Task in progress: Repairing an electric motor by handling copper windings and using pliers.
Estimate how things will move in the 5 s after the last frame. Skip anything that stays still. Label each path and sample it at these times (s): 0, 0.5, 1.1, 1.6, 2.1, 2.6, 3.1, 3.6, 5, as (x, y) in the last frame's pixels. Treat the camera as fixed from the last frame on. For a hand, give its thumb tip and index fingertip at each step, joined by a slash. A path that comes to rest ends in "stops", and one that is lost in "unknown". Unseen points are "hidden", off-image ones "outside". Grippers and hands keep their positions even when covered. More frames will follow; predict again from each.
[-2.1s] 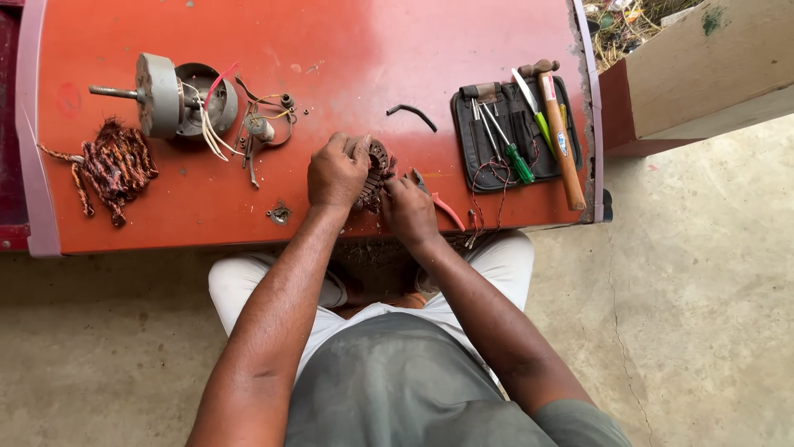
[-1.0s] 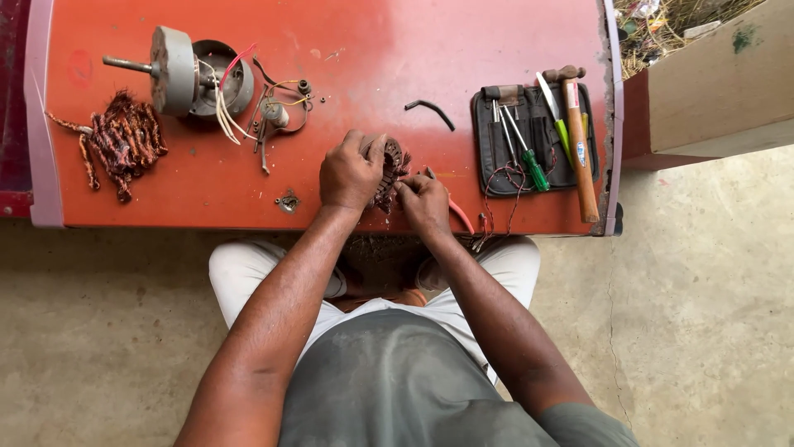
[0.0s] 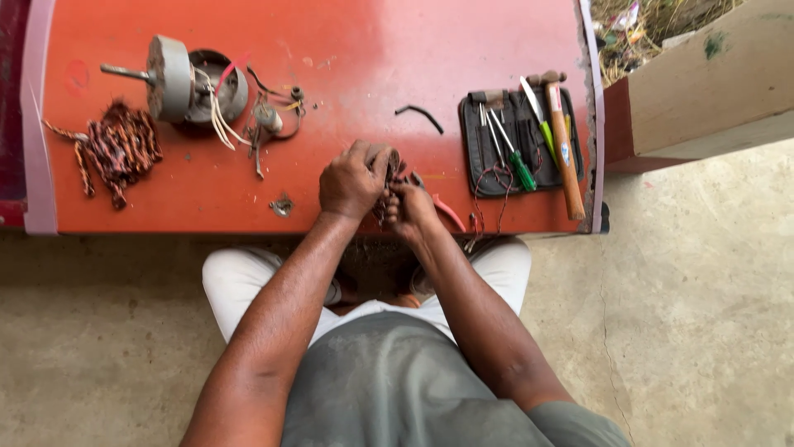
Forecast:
right hand: (394, 185)/(390, 194) (386, 195)/(393, 190) (387, 191)/(390, 186) (392, 190)/(393, 184) (392, 192)/(394, 184) (399, 191)/(397, 185) (406, 188)/(402, 181) (393, 187)/(394, 191) (403, 180)/(400, 161)

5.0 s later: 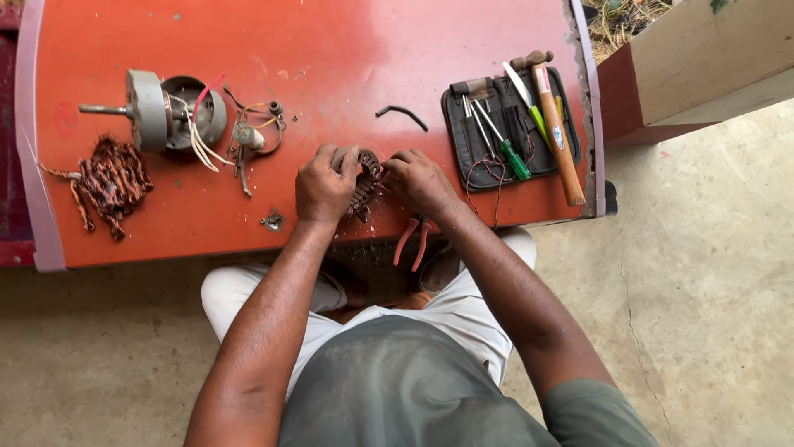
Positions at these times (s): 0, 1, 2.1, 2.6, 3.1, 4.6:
left hand: (356, 147)/(343, 157) (362, 147)/(345, 155) (364, 150)/(347, 157) (362, 151)/(343, 157) (344, 153)/(336, 156) (353, 170)/(344, 158)
right hand: (388, 179)/(383, 160) (392, 186)/(383, 180) (380, 181)/(385, 193) (381, 181)/(383, 189) (370, 218)/(376, 202) (373, 210)/(366, 213)

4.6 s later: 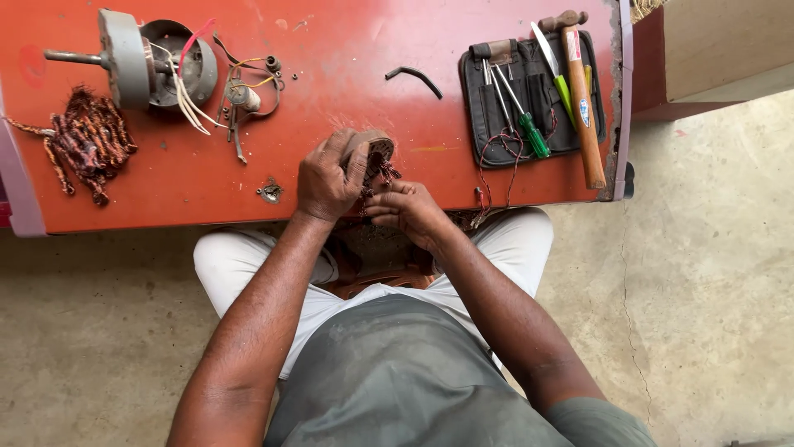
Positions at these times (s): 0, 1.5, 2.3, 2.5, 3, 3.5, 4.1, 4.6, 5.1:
left hand: (363, 146)/(354, 132) (359, 149)/(351, 136) (350, 144)/(343, 135) (348, 147)/(339, 136) (349, 145)/(339, 133) (354, 147)/(338, 132) (352, 148)/(335, 132) (352, 149)/(336, 137) (343, 141)/(335, 137)
right hand: (381, 190)/(372, 192) (382, 188)/(384, 187) (381, 187)/(381, 186) (382, 186)/(380, 188) (370, 198)/(373, 192) (363, 199)/(368, 189) (369, 191)/(380, 196) (377, 201)/(377, 195) (369, 201)/(370, 201)

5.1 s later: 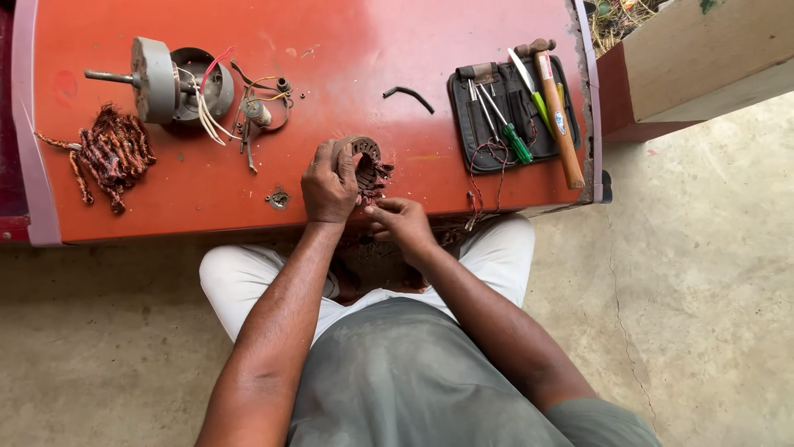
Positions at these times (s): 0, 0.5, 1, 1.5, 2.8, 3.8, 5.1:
round motor stator with copper windings: (360, 166) (362, 163) (362, 161) (365, 163) (332, 117) stops
red-handled pliers: hidden hidden hidden hidden (370, 261) (362, 256) (357, 291)
left hand: (349, 146)/(341, 144) (347, 145)/(338, 139) (344, 138)/(335, 134) (350, 143)/(348, 142) (289, 269)/(280, 254) (266, 327)/(264, 321) (340, 308)/(331, 299)
right hand: (370, 206)/(371, 207) (373, 203)/(370, 209) (370, 200)/(369, 204) (377, 216)/(384, 215) (396, 163)/(393, 164) (374, 276)/(365, 267) (368, 286)/(374, 284)

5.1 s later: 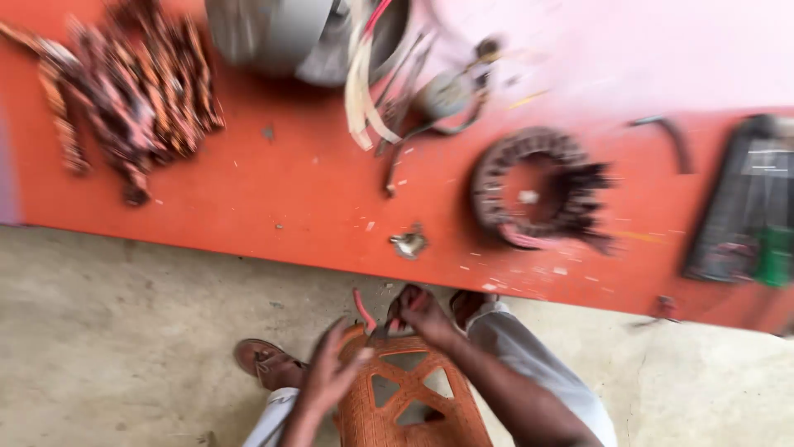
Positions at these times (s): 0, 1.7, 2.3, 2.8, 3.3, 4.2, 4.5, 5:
round motor stator with copper windings: (536, 187) (536, 187) (536, 187) (536, 187) (491, 98) (581, 155) (617, 144) (572, 175)
red-handled pliers: (382, 320) (650, 190) (671, 156) (783, 106) (772, 150) stops
orange plastic stool: (407, 397) (414, 336) (449, 327) (441, 321) (441, 321) (417, 304) (409, 276) (412, 294)
left hand: (358, 350)/(346, 325) (419, 403)/(431, 352) (427, 349)/(437, 311) (436, 351)/(438, 295) (461, 88)/(404, 58) (588, 124)/(586, 63) (596, 132)/(601, 66) (531, 166)/(546, 101)
right hand: (394, 310)/(402, 308) (618, 222)/(632, 197) (628, 173)/(657, 154) (721, 109)/(767, 108) (602, 120)/(590, 94) (435, 280)/(423, 271) (410, 266)/(400, 258) (405, 261)/(390, 246)

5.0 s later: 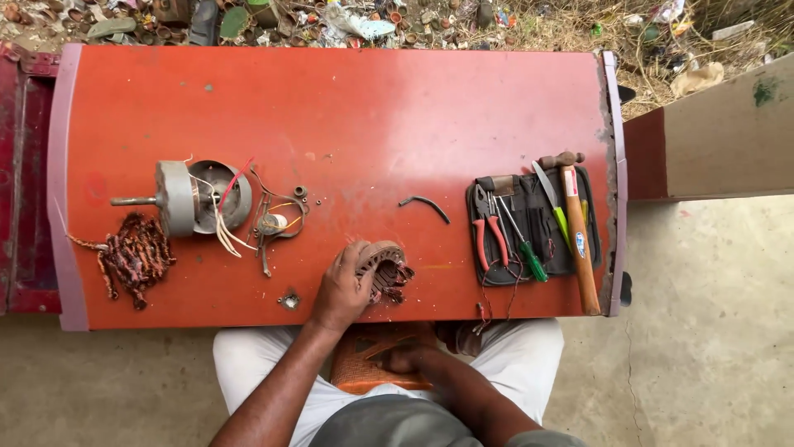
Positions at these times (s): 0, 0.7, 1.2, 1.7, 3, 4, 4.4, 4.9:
round motor stator with copper windings: (382, 271) (385, 298) (399, 289) (402, 295) (403, 282) (402, 285) (402, 284) (405, 290)
left hand: (371, 269)/(362, 241) (381, 269)/(367, 250) (393, 267)/(391, 243) (416, 271)/(403, 253) (411, 247)/(397, 236) (403, 248)/(392, 242) stops
right hand: (371, 337)/(362, 330) (417, 302)/(423, 290) (412, 260)/(414, 256) (414, 264)/(413, 254) (409, 286)/(418, 275) (399, 295)/(403, 284) stops

